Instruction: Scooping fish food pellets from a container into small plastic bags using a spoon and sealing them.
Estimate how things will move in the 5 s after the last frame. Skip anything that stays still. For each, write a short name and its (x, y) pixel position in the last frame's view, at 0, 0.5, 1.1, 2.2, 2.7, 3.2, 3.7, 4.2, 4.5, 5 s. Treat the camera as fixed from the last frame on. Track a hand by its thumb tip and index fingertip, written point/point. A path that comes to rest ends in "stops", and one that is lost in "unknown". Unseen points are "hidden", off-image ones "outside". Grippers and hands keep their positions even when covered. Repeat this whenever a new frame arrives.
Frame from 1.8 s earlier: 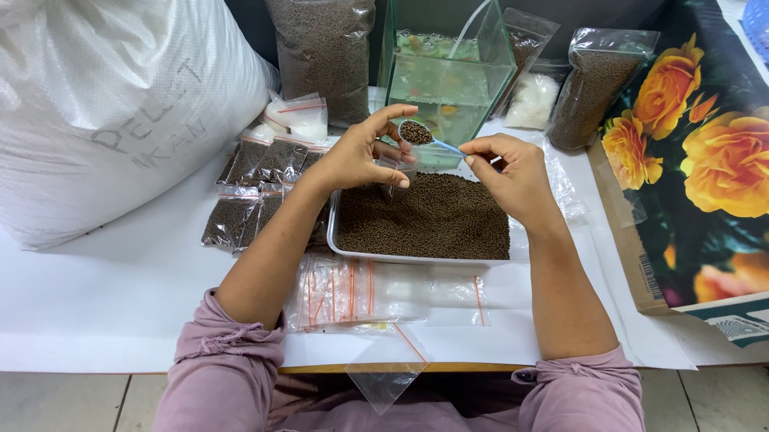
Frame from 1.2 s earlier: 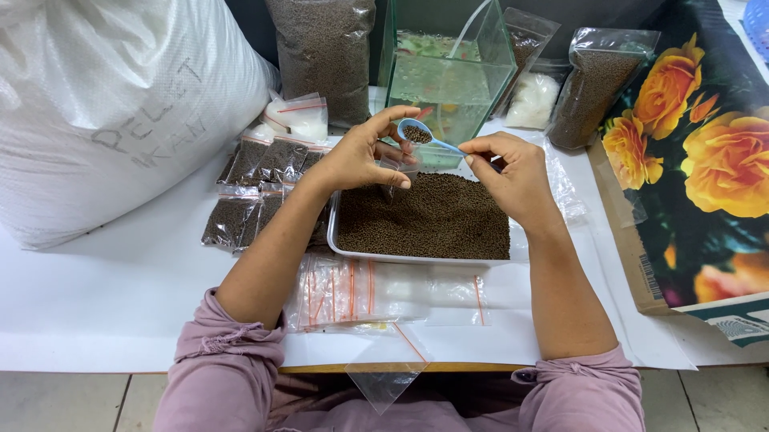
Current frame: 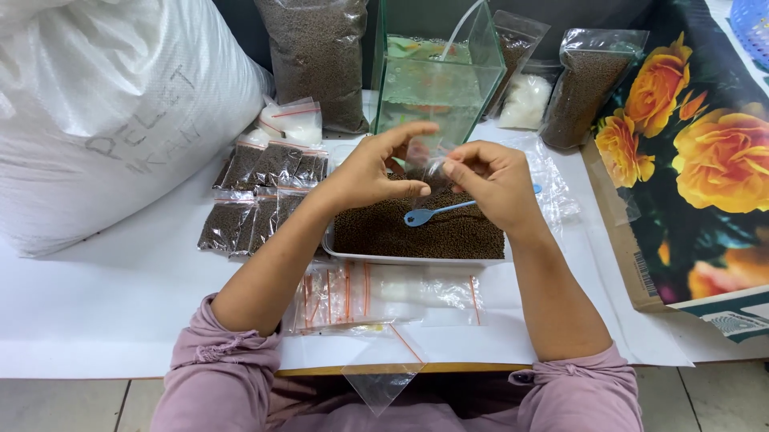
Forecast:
blue plastic spoon: (466, 204) (463, 206) (447, 205) (452, 192) (456, 197) (468, 163) (446, 153) (443, 153) (444, 154) (468, 153)
small clear zip bag: (427, 168) (399, 178) (404, 186) (385, 184) stops
left hand: (430, 189)/(440, 123) (396, 170)/(398, 156) (394, 164)/(395, 157) (391, 168)/(399, 169) (391, 190)/(375, 176) (397, 190)/(408, 114) (398, 191)/(411, 112) (398, 193)/(410, 112) (399, 195)/(412, 111) (394, 189)/(405, 114)
right hand: (446, 167)/(447, 163) (467, 214)/(465, 210) (444, 204)/(435, 203) (454, 195)/(444, 191) (463, 197)/(452, 195) (479, 166)/(468, 160) (462, 161)/(447, 149) (460, 163)/(443, 149) (459, 163)/(443, 149) (487, 158)/(470, 147)

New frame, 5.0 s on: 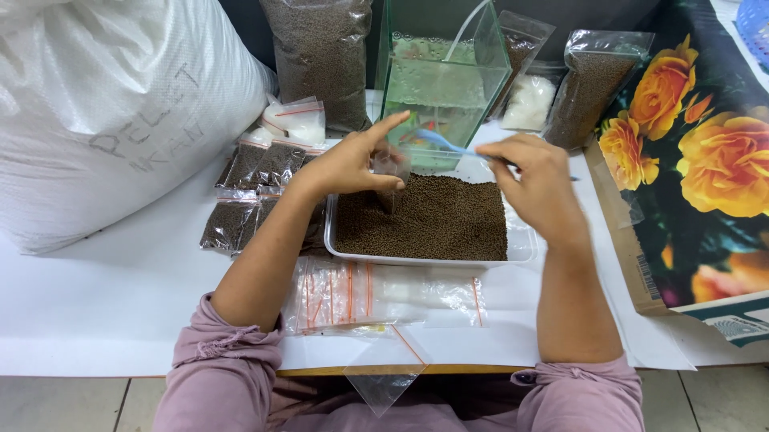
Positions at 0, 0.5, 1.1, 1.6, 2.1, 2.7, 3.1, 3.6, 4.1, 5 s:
blue plastic spoon: (473, 154) (467, 207) stops
small clear zip bag: (390, 180) (422, 186) (430, 153) (432, 164) (437, 155) (440, 153) (431, 162) (433, 172) (438, 194) (434, 188)
left hand: (398, 189)/(410, 114) (418, 170)/(421, 156) (423, 187)/(422, 159) (424, 190)/(429, 169) (439, 157)/(439, 146) (434, 177)/(431, 157) (435, 168)/(435, 151) (435, 147)/(440, 144) (440, 176)/(447, 171) (428, 161)/(425, 165)
right hand: (492, 159)/(475, 148) (410, 219)/(426, 138) (454, 159)/(474, 116) (456, 170)/(469, 171) (433, 192)/(481, 106) (430, 179)/(434, 158) (448, 163)/(449, 155) (464, 154)/(463, 147) (448, 171)/(448, 169) (456, 169)/(458, 168)

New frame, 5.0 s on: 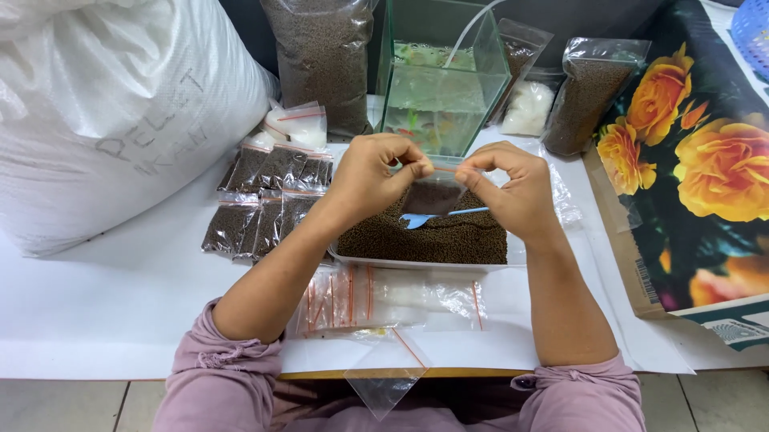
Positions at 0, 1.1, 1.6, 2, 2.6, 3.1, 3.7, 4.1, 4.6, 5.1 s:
small clear zip bag: (435, 192) (432, 182) (440, 184) (438, 191) (439, 187) (433, 172) (441, 167) (447, 183) (436, 163) (439, 176)
left hand: (428, 165)/(426, 169) (438, 161)/(426, 157) (425, 163)/(424, 158) (438, 170)/(441, 167) (423, 159)/(427, 160) (422, 176)/(426, 169) (417, 184)/(419, 173) (435, 194)/(439, 181) (426, 166)/(430, 152) (434, 190)/(432, 169)
right hand: (456, 174)/(459, 173) (457, 165)/(458, 158) (467, 159)/(464, 164) (446, 174)/(448, 172) (462, 172)/(466, 170) (447, 176)/(449, 169) (457, 175)/(462, 149) (443, 176)/(456, 135) (463, 155)/(456, 127) (451, 170)/(447, 162)

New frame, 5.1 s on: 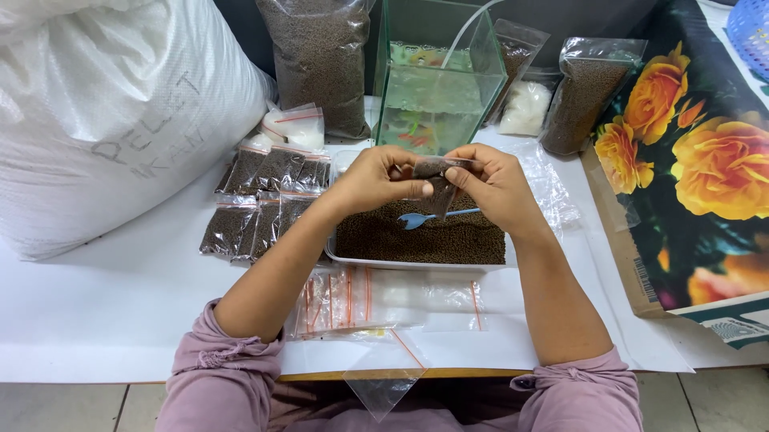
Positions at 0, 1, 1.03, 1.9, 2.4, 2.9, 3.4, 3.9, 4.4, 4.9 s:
small clear zip bag: (436, 176) (370, 155) (360, 155) (254, 173) hidden hidden hidden hidden (255, 165) (255, 165)
small clear zip bag: hidden hidden hidden hidden hidden hidden hidden (383, 296) (422, 208) (432, 150)
left hand: (432, 191)/(429, 170) (364, 125)/(373, 131) (356, 125)/(364, 131) (264, 146)/(270, 142) (264, 114)/(264, 117) (258, 157)/(253, 153) (257, 167)/(256, 162) (293, 145)/(295, 132) (409, 223)/(426, 190) (438, 166)/(412, 95)
right hand: (448, 170)/(444, 162) (435, 196)/(432, 161) (434, 197)/(430, 165) (426, 206)/(419, 183) (424, 208)/(416, 184) (423, 209)/(417, 187) (386, 267)/(379, 263) (393, 299)/(390, 296) (420, 210)/(429, 228) (465, 153)/(458, 157)

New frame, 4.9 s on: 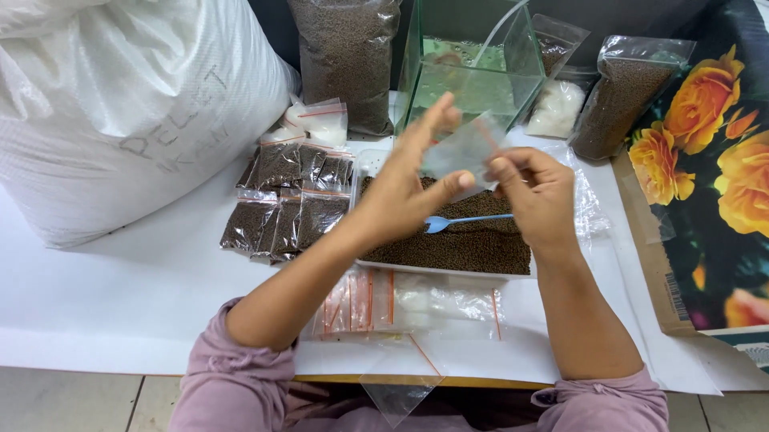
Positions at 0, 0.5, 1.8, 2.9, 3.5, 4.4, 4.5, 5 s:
small clear zip bag: (463, 154) (471, 155) (462, 152) (457, 177) (465, 177) (457, 194) (457, 194) (449, 191)
left hand: (474, 175)/(448, 97) (439, 188)/(499, 184) (452, 174)/(441, 199) (440, 170)/(477, 144) (463, 204)/(475, 150) (457, 224)/(479, 163) (467, 238)/(482, 166) (464, 219)/(475, 171)
right hand: (498, 159)/(490, 162) (500, 158)/(492, 161) (487, 169)/(476, 181) (460, 189)/(472, 168) (472, 180)/(477, 169) (474, 189)/(471, 185) (476, 189)/(471, 187) (476, 187)/(463, 187)

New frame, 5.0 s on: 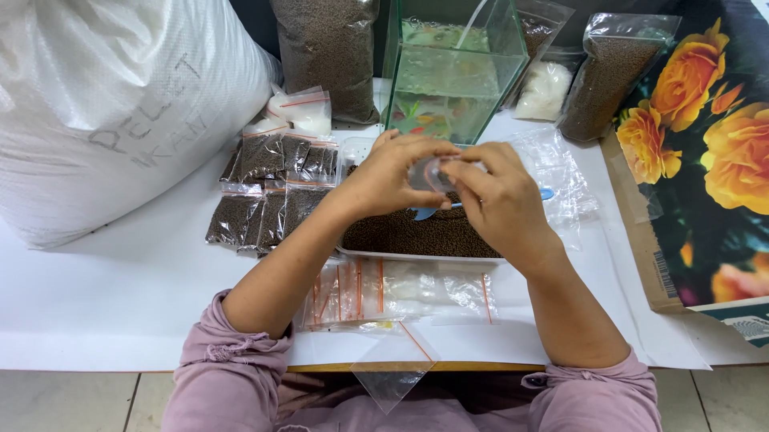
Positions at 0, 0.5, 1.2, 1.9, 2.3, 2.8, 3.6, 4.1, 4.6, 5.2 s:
blue plastic spoon: (463, 205) (473, 204) (448, 203) (506, 187) (499, 184) (436, 207) (484, 198) (495, 173) (494, 145) (494, 147)
small clear zip bag: (430, 175) (406, 171) (398, 149) (400, 151) (398, 151) (396, 144) (393, 150) (397, 160) stops
left hand: (447, 203)/(456, 154) (428, 185)/(437, 143) (419, 153)/(418, 112) (420, 155)/(421, 114) (420, 154)/(420, 114) (416, 142)/(415, 105) (410, 168)/(415, 120) (415, 177)/(423, 133) stops
right hand: (457, 170)/(444, 170) (484, 201)/(475, 195) (456, 196)/(452, 205) (514, 184)/(511, 192) (498, 184)/(495, 189) (439, 208)/(432, 212) (505, 202)/(486, 192) (530, 175)/(523, 169) (529, 122)/(527, 120) (524, 116)/(522, 111)

